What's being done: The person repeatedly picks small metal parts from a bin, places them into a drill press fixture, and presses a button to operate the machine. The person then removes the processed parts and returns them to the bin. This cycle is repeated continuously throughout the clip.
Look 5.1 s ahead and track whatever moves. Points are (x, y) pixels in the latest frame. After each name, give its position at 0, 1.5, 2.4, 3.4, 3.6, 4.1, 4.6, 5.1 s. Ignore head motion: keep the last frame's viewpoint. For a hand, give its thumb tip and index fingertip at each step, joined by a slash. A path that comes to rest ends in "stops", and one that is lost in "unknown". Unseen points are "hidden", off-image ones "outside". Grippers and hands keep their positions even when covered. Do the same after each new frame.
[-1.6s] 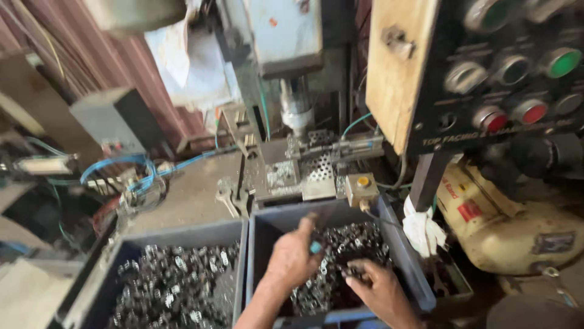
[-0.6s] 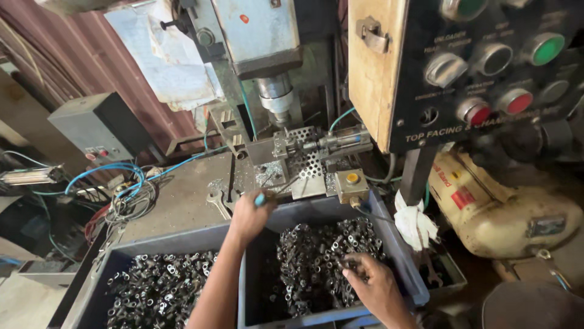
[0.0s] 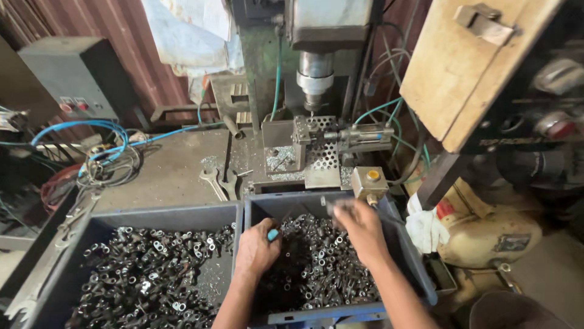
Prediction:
thin file with blue handle: (280, 226) (282, 222) (281, 219) (199, 229) (199, 237) (180, 237) (115, 256) (119, 257)
small dark metal part: (334, 207) (317, 141) (316, 136) stops
left hand: (278, 232)/(275, 227) (279, 231)/(278, 221) (278, 229)/(272, 224) (202, 248)/(200, 255) (205, 266)/(204, 272) (193, 261)/(188, 269) (134, 281)/(129, 288) (138, 276)/(130, 279)
right hand: (339, 212)/(337, 210) (323, 145)/(323, 139) (374, 198)/(369, 174) (341, 272)/(360, 239) (348, 266)/(382, 233) (352, 266)/(385, 236) (358, 263)/(396, 236) (353, 267)/(386, 235)

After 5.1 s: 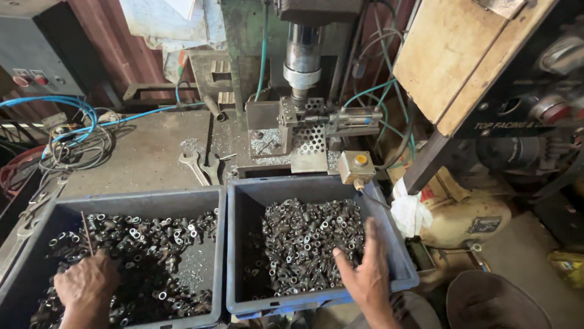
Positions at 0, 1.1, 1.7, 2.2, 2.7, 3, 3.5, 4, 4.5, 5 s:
thin file with blue handle: (90, 245) (93, 228) (261, 230) (280, 238) (283, 221) (289, 240) (273, 189) (298, 127) (250, 189) (262, 211)
small dark metal part: hidden hidden hidden hidden hidden hidden (348, 243) (351, 244) (353, 242) (328, 191)
left hand: (112, 263)/(104, 267) (122, 254)/(115, 241) (287, 268)/(279, 253) (292, 266)/(283, 226) (294, 268)/(280, 222) (289, 268)/(283, 247) (275, 196)/(275, 184) (277, 128)/(274, 132) (251, 197)/(250, 188) (257, 222)/(257, 211)
right hand: (337, 251)/(370, 220) (335, 243)/(347, 223) (281, 225)/(287, 215) unknown

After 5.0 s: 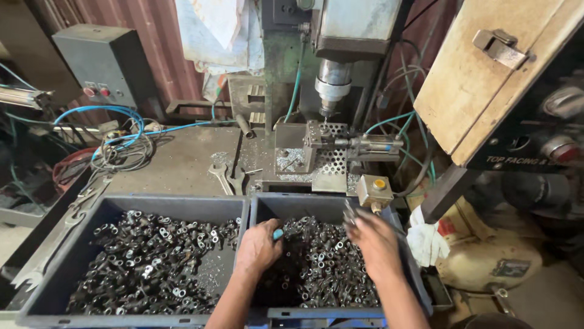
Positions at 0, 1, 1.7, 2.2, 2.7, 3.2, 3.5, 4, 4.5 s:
thin file with blue handle: (284, 228) (288, 225) (285, 227) (284, 226) (281, 226) (226, 222) (169, 226) (149, 233) (144, 230)
small dark metal part: (350, 215) (329, 146) stops
left hand: (279, 238)/(279, 227) (280, 235)/(282, 223) (280, 235)/(279, 222) (278, 235)/(278, 224) (276, 233)/(277, 220) (224, 231)/(226, 216) (168, 256)/(166, 262) (161, 258)/(158, 266) (159, 245)/(152, 255)
right hand: (359, 222)/(354, 214) (335, 151)/(336, 146) (374, 191)/(381, 173) (357, 210)/(382, 172) (345, 277)/(362, 242) (344, 277)/(351, 258) (347, 280)/(360, 253) (350, 280)/(369, 251) (346, 278)/(354, 261)

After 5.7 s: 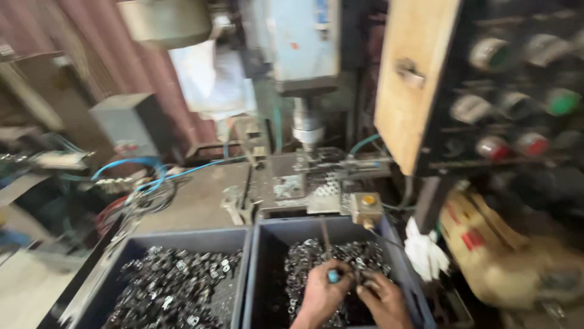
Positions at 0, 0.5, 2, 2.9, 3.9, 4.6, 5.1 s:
thin file with blue handle: (328, 252) (302, 204) (288, 247) (289, 247) (288, 245) (226, 254) (190, 266)
small dark metal part: (360, 277) (363, 278) (328, 226) (325, 169) (316, 166) stops
left hand: (350, 276)/(350, 273) (299, 212)/(302, 201) (283, 257)/(285, 245) (285, 257)/(286, 245) (286, 256)/(284, 241) (221, 261)/(224, 248) (202, 289)/(201, 296)
right hand: (358, 289)/(359, 274) (361, 289)/(362, 277) (347, 231)/(345, 225) (334, 168)/(335, 168) (347, 245)/(377, 205) (351, 288)/(372, 256) (359, 287)/(394, 255)

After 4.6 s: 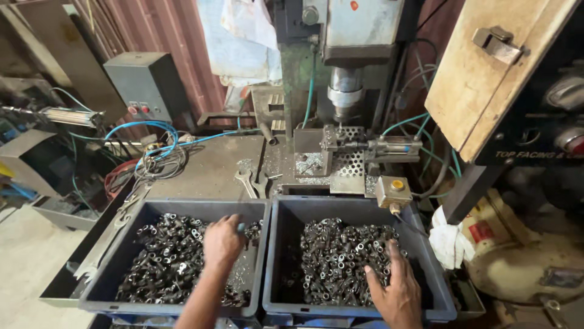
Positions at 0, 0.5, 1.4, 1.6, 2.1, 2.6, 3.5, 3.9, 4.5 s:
thin file with blue handle: (240, 225) (201, 234) (198, 227) (254, 232) (337, 246) (332, 210) (344, 157) (285, 195) (304, 230)
small dark metal part: hidden hidden hidden (277, 236) (363, 270) (380, 262) (376, 263) (380, 268) (354, 186)
left hand: (235, 232)/(239, 219) (212, 256)/(211, 263) (224, 242)/(215, 242) (279, 244)/(267, 239) (361, 267)/(350, 265) (330, 217)/(332, 204) (326, 158)/(323, 161) (296, 202)/(295, 195) (297, 238)/(299, 227)
right hand: (368, 270)/(393, 241) (377, 269)/(417, 241) (370, 274)/(397, 245) (367, 275)/(385, 246) (364, 283)/(365, 262) (368, 273)/(371, 257) (366, 274)/(375, 252) (368, 270)/(369, 264) (361, 190)/(362, 188)

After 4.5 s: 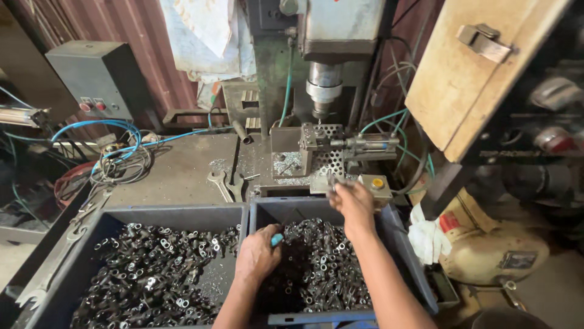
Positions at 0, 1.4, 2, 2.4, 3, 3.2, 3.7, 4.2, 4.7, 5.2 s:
thin file with blue handle: (283, 232) (285, 231) (285, 230) (284, 228) (282, 226) (261, 229) (159, 239) (156, 263) (156, 252) (292, 245)
small dark metal part: (333, 185) (326, 147) stops
left hand: (276, 241)/(278, 228) (279, 241)/(281, 227) (279, 240)/(280, 226) (277, 240)/(279, 225) (277, 237)/(279, 223) (265, 232)/(265, 219) (163, 272)/(164, 273) (164, 280)/(163, 286) (172, 271)/(168, 275) (294, 283)/(295, 269)
right hand: (340, 188)/(340, 186) (336, 151)/(336, 147) (374, 191)/(378, 175) (370, 185)/(375, 178) (347, 272)/(374, 239) (348, 277)/(372, 248) (348, 280)/(367, 252) (349, 280)/(364, 254) (345, 279)/(355, 258) (346, 282)/(351, 260)

